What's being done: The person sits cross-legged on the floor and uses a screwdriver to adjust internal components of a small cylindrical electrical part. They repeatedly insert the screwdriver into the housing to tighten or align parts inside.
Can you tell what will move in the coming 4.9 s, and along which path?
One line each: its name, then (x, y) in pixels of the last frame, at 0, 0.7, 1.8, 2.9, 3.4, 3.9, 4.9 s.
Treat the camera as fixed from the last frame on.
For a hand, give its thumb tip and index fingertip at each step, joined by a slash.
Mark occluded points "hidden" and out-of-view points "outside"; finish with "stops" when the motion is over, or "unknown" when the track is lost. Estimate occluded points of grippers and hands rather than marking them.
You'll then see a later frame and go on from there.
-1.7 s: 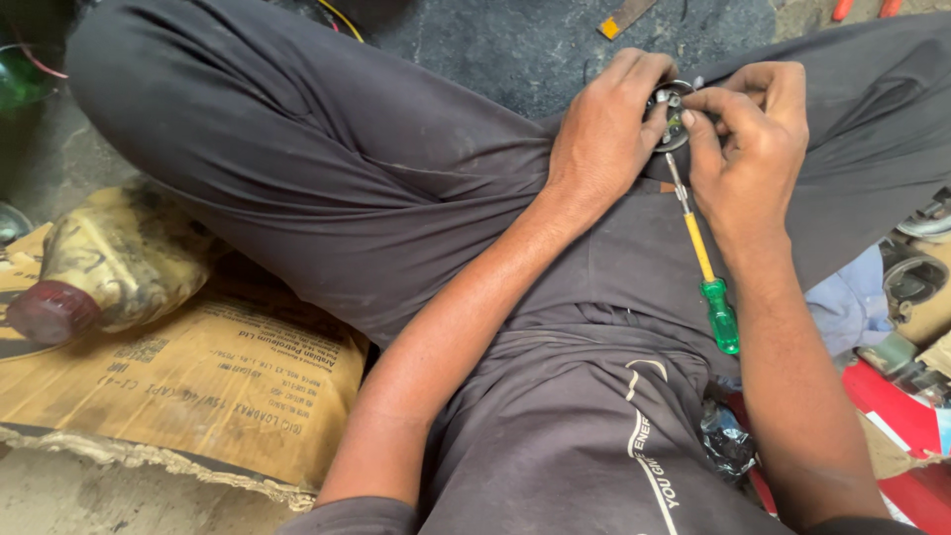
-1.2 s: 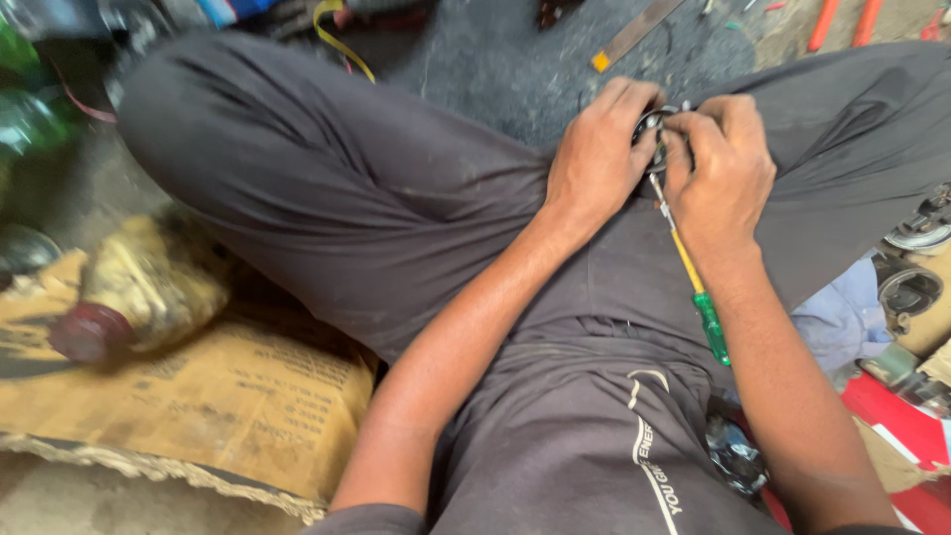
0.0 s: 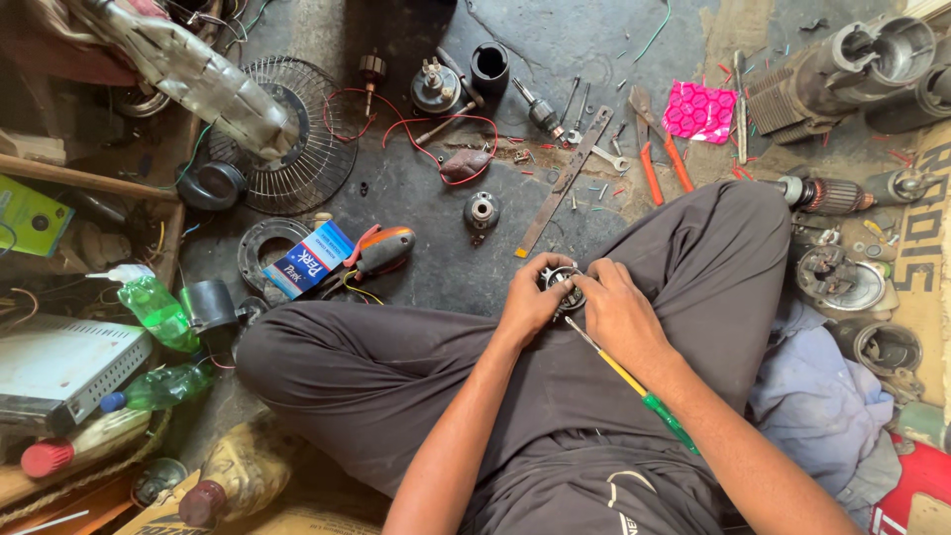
green-handled screwdriver with yellow shaft: (632, 383) (632, 383) (680, 370) (656, 290) (656, 288) (645, 293) (650, 298)
right hand: (590, 296)/(577, 279) (595, 291)/(577, 279) (726, 406)/(729, 374) (699, 308)/(695, 280) (700, 303)/(696, 275) (684, 306)/(686, 281) (689, 312)/(693, 291)

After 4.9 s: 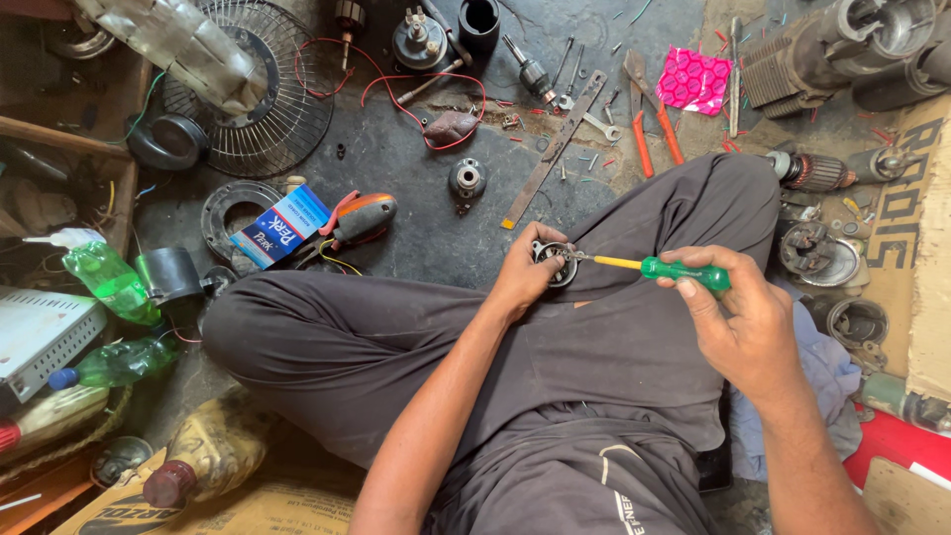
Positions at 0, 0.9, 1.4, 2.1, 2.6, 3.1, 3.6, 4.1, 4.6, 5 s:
green-handled screwdriver with yellow shaft: (645, 266) (630, 265) (651, 254) (662, 150) (690, 182) (643, 190) (493, 241) (510, 250) (512, 245) (502, 247)
round metal motor end cap: (556, 263) (558, 264) (555, 261) (520, 236) (512, 238) stops
black cylindrical motor housing: (478, 24) (478, 24) (478, 24) (478, 24) (478, 24) (458, 39) (441, 134) (436, 132) (465, 141) (470, 142)
left hand: (562, 259)/(562, 241) (562, 258)/(564, 243) (557, 256)/(556, 238) (515, 234)/(513, 215) (512, 58)/outside (427, 16)/(467, 21) (385, 101)/(444, 100) (381, 105)/(440, 96) (415, 108)/(468, 104) (425, 108)/(468, 105)
right hand: (684, 280)/(689, 259) (659, 285)/(664, 255) (683, 263)/(701, 237) (739, 161)/(747, 150) (698, 246)/(677, 202) (664, 232)/(647, 192) (512, 268)/(500, 222) (542, 263)/(510, 244) (523, 284)/(520, 252) (514, 279)/(506, 248)

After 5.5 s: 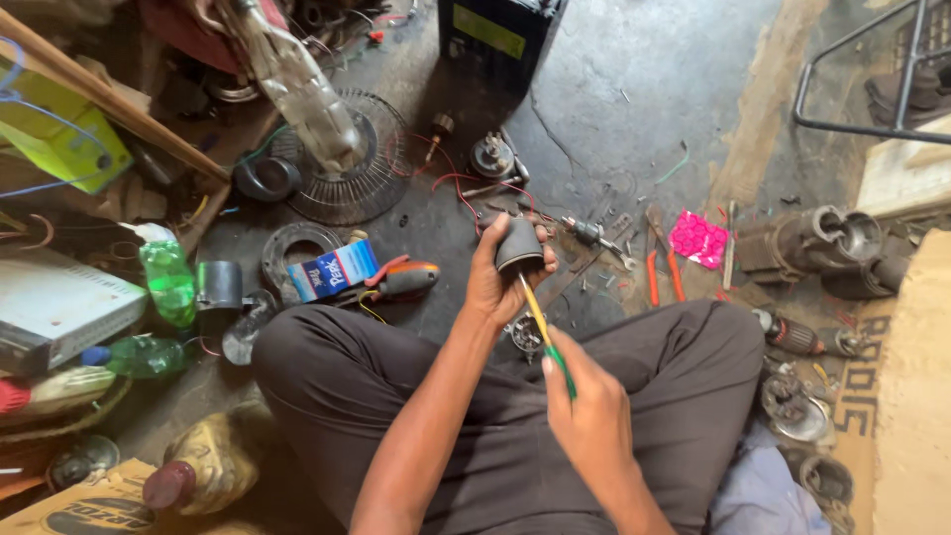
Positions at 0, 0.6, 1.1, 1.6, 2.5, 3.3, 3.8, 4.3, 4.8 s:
green-handled screwdriver with yellow shaft: (545, 334) (543, 354) (552, 341) (545, 331) (548, 336) (561, 330) (565, 321) (560, 358) (570, 329)
black cylindrical motor housing: (519, 247) (506, 246) (525, 251) (513, 246) (530, 253) (533, 256) (527, 253) (537, 262) (530, 260)
left hand: (498, 215)/(530, 220) (488, 217)/(521, 217) (509, 226)/(533, 223) (504, 221)/(526, 218) (520, 231)/(536, 222) (526, 233)/(538, 228) (521, 231)/(531, 226) (534, 241)/(544, 230) (528, 236)/(537, 230)
right hand: (549, 362)/(554, 331) (569, 366)/(548, 347) (557, 358)/(565, 333) (549, 349)/(553, 316) (541, 357)/(552, 344) (563, 346)/(561, 314) (563, 342)/(562, 310) (565, 348)/(539, 340) (568, 344)/(565, 315)

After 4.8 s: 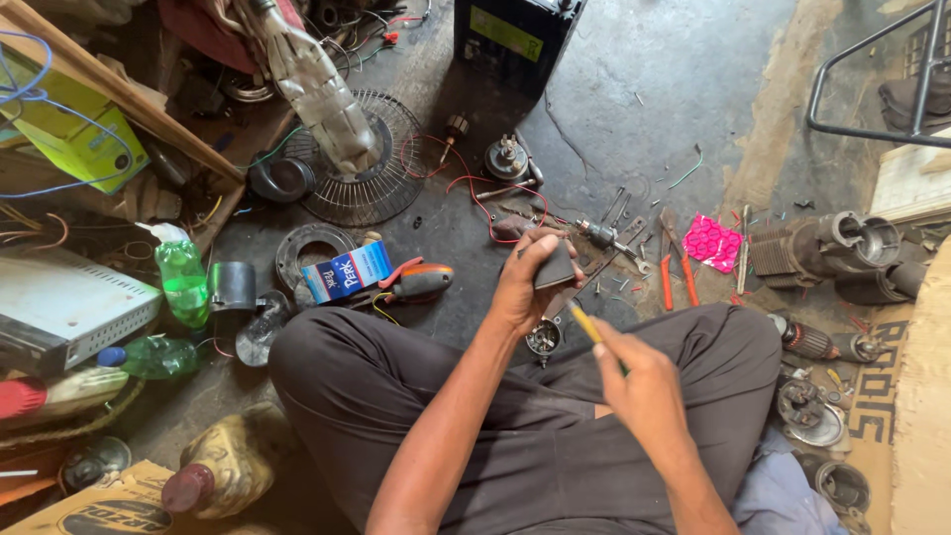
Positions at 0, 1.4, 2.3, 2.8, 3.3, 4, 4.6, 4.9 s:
green-handled screwdriver with yellow shaft: (594, 336) (579, 315) (612, 328) (660, 457) (718, 472) (671, 417) (631, 401) (630, 404)
round metal motor end cap: (542, 337) (542, 337) (579, 333) (560, 355) (595, 415) (597, 435) (562, 379) (566, 383)
black cylindrical motor housing: (553, 266) (450, 239) stops
left hand: (550, 242)/(559, 235) (501, 256)/(488, 246) (568, 344)/(580, 303) (551, 349)/(570, 331) (608, 418)/(616, 401) (624, 414)/(632, 417) (565, 343)/(576, 348) (572, 350)/(581, 351)
right hand: (592, 351)/(589, 321) (561, 333)/(567, 310) (594, 332)/(572, 314) (643, 463)/(633, 460) (705, 486)/(708, 461) (642, 425)/(646, 421) (646, 425)/(635, 390) (641, 422)/(630, 388)

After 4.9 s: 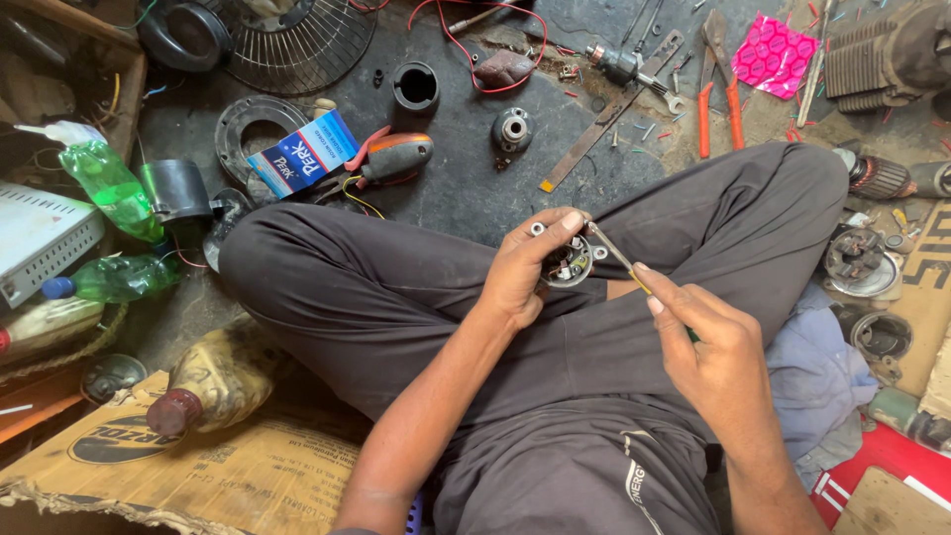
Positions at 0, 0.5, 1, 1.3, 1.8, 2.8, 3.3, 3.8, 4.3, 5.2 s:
green-handled screwdriver with yellow shaft: (640, 281) (633, 268) (637, 278) (643, 274) (674, 285) (789, 264) (793, 293) (758, 291) (729, 281) (716, 277)
round metal motor end cap: (566, 259) (572, 259) (567, 250) (563, 243) (563, 244) (565, 227) (574, 234) stops
left hand: (572, 220)/(584, 219) (577, 227)/(587, 222) (575, 217)/(585, 212) (570, 216)/(579, 210) (559, 205)/(571, 202) (559, 229)/(560, 193) (569, 228)/(569, 201) stops
right hand: (652, 301)/(641, 263) (657, 306)/(645, 270) (644, 314)/(654, 283) (657, 308)/(657, 275) (707, 316)/(731, 287) (857, 317)/(862, 301) (883, 359)/(883, 336) (826, 333)/(865, 328) (783, 311)/(821, 308) (763, 307)/(811, 303)

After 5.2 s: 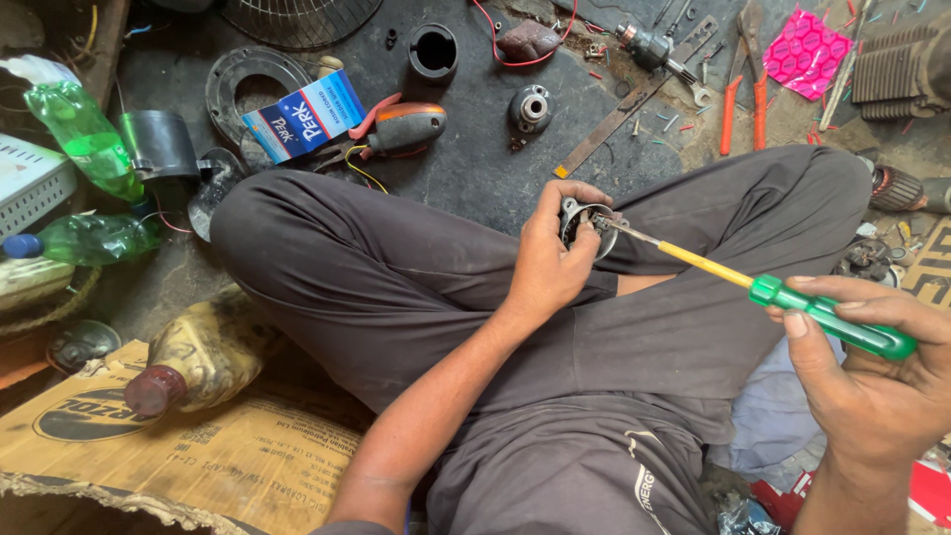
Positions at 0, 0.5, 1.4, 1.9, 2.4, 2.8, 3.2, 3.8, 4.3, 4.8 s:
green-handled screwdriver with yellow shaft: (747, 282) (749, 282) (736, 276) (720, 285) (717, 280) (712, 271) (707, 274) (719, 287) (732, 286) (712, 287)
right hand: (795, 317)/(848, 317) (795, 311)/(856, 311) (776, 309)/(829, 300) (758, 316)/(801, 315) (741, 312)/(800, 297) (758, 315)/(789, 267) (748, 309)/(793, 292) (764, 327)/(813, 325) (787, 320)/(835, 317) (755, 326)/(808, 327)

